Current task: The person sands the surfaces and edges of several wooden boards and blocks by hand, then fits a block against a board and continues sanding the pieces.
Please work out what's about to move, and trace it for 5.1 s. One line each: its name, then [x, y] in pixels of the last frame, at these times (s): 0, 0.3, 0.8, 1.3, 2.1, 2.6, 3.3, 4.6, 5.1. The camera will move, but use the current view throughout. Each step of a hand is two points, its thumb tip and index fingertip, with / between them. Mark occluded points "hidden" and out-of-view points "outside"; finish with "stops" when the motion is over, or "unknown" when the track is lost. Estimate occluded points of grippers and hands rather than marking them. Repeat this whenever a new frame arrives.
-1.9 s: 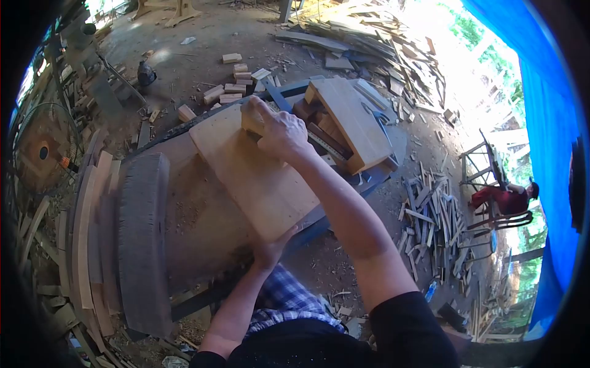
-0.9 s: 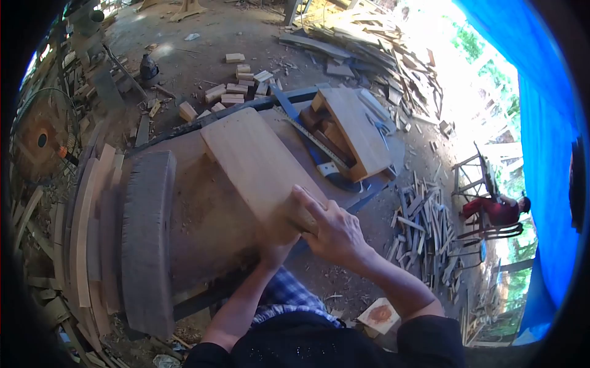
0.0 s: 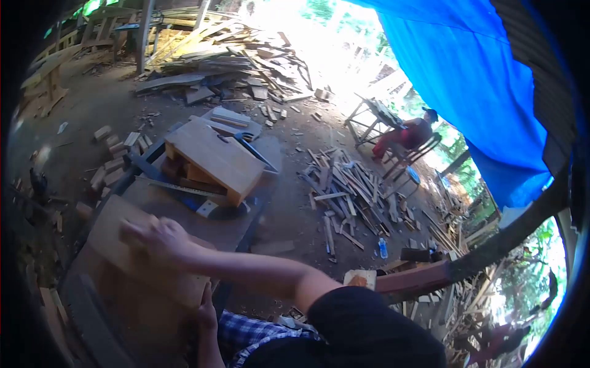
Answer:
wooden sanding block wrapped in sandpaper: [136, 236] [108, 216] [105, 215] [175, 273] [152, 240] [176, 264] [150, 251] [268, 270] [263, 261]
left hand: [207, 285]/[198, 282] [207, 285]/[200, 281] [213, 285]/[188, 278] [211, 284]/[172, 275] [211, 286]/[189, 281] [212, 285]/[184, 278] [207, 288]/[198, 281] [202, 292]/[188, 285] [245, 309]/[225, 302]
right hand: [151, 251]/[125, 217] [127, 235]/[118, 214] [115, 222]/[97, 196] [197, 283]/[159, 246] [172, 250]/[142, 218] [199, 270]/[164, 239] [169, 260]/[139, 224] [272, 286]/[263, 251] [275, 258]/[257, 259]

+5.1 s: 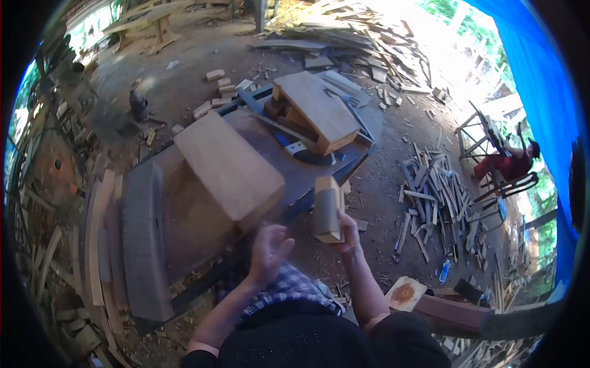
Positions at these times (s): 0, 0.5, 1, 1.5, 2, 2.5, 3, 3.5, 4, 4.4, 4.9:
wooden sanding block wrapped in sandpaper: [327, 210] [313, 229] [309, 235] [299, 241] [302, 248] [298, 245] [290, 246] [293, 228] [295, 228] [308, 221] [317, 219]
left hand: [286, 237]/[272, 225] [303, 228]/[309, 227] [293, 232]/[309, 231] [281, 239]/[299, 239] [287, 244]/[302, 244] [275, 247]/[297, 251] [272, 243]/[293, 241] [289, 242]/[281, 225] [285, 244]/[280, 220] [303, 237]/[284, 216] [307, 234]/[295, 213]
right hand: [339, 210]/[323, 207] [319, 237]/[327, 204] unknown

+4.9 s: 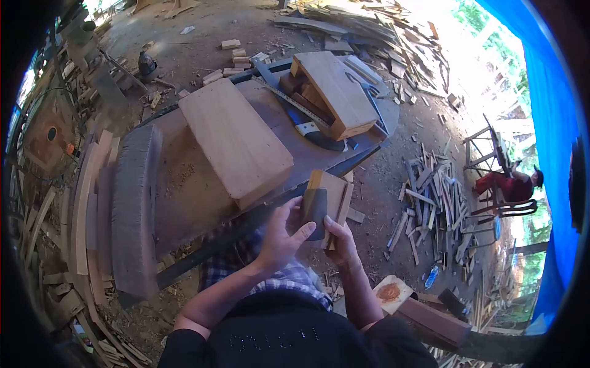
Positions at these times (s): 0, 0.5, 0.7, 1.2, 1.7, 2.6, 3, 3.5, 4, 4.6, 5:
wooden sanding block wrapped in sandpaper: [324, 208] [324, 216] [327, 218] [332, 219] [329, 225] [323, 230] [320, 231] [326, 222] [319, 202] [323, 215] [319, 215]
left hand: [312, 224]/[301, 199] [318, 231]/[299, 201] [317, 226]/[305, 205] [329, 233]/[318, 214] [329, 236]/[315, 213] [316, 250]/[314, 220] [317, 253]/[309, 223] [319, 231]/[310, 210] [293, 203]/[286, 182] [305, 219]/[303, 198] [294, 220]/[296, 201]
right hand: [328, 218]/[317, 209] [330, 224]/[319, 214] [334, 226]/[320, 216] [350, 230]/[325, 220] [338, 234]/[316, 225] [331, 239]/[324, 217] [322, 247]/[321, 220] [324, 234]/[317, 218] [331, 207]/[314, 201] [341, 220]/[322, 207] [327, 225]/[313, 211]

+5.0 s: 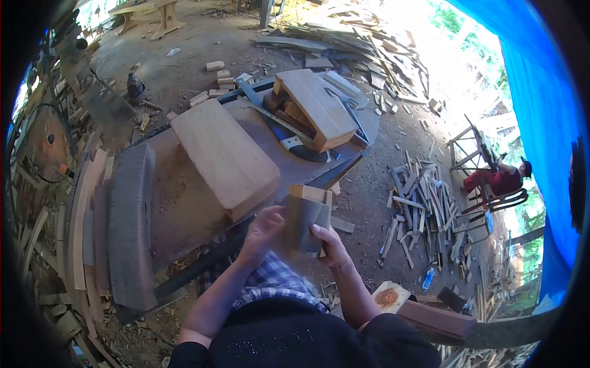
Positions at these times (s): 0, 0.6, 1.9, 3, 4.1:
wooden sanding block wrapped in sandpaper: [307, 219] [301, 194] [233, 160] [193, 88] [231, 143]
left hand: [284, 225]/[284, 208] [294, 210]/[285, 190] [249, 203]/[228, 182] [254, 206]/[241, 191] [71, 107]/[68, 100]
right hand: [315, 227]/[301, 217] [297, 208]/[305, 190] [238, 181]/[250, 148] [196, 99]/[204, 77] [243, 162]/[246, 139]

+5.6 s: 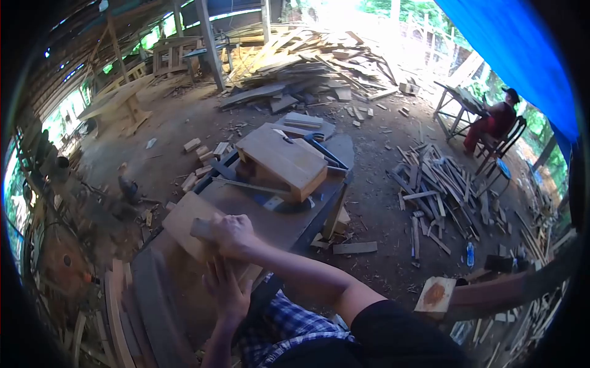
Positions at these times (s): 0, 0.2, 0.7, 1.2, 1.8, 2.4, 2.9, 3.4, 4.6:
wooden sanding block wrapped in sandpaper: [208, 235] [207, 234] [210, 233] [239, 243] [238, 262] [247, 275] [264, 266] [267, 254] [231, 228]
left hand: [247, 281]/[223, 256] [263, 293]/[238, 265] [214, 272]/[205, 261] [225, 263]/[232, 250] [222, 277]/[217, 262] [218, 284]/[226, 261] [245, 278]/[245, 262] [261, 267]/[256, 255] [204, 240]/[186, 230]
right hand: [223, 246]/[220, 225] [225, 246]/[222, 227] [225, 245]/[222, 223] [242, 259]/[251, 231] [238, 274]/[245, 248] [258, 280]/[248, 265] [269, 274]/[261, 262] [267, 271]/[266, 256] [241, 239]/[237, 215]

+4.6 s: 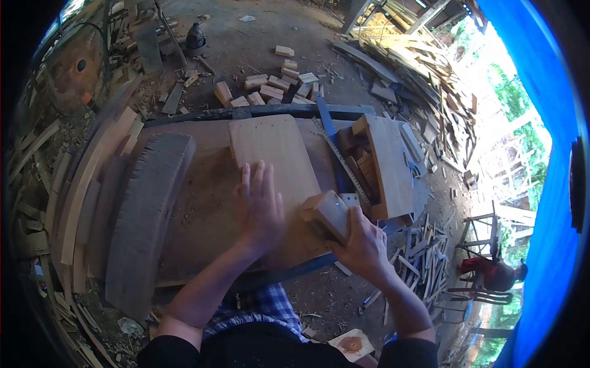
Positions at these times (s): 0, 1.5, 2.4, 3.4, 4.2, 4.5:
wooden sanding block wrapped in sandpaper: [327, 217] [319, 194] [292, 109] [304, 164] [318, 179] [363, 293]
left hand: [278, 195]/[266, 166] [274, 193]/[265, 166] [275, 193]/[265, 168] [271, 191]/[261, 168] [276, 190]/[266, 167] [307, 184]/[295, 156]
right hand: [330, 239]/[346, 211] [325, 220]/[348, 183] [294, 125]/[309, 100] [308, 184]/[324, 148] [321, 200]/[339, 159] [356, 308]/[372, 287]

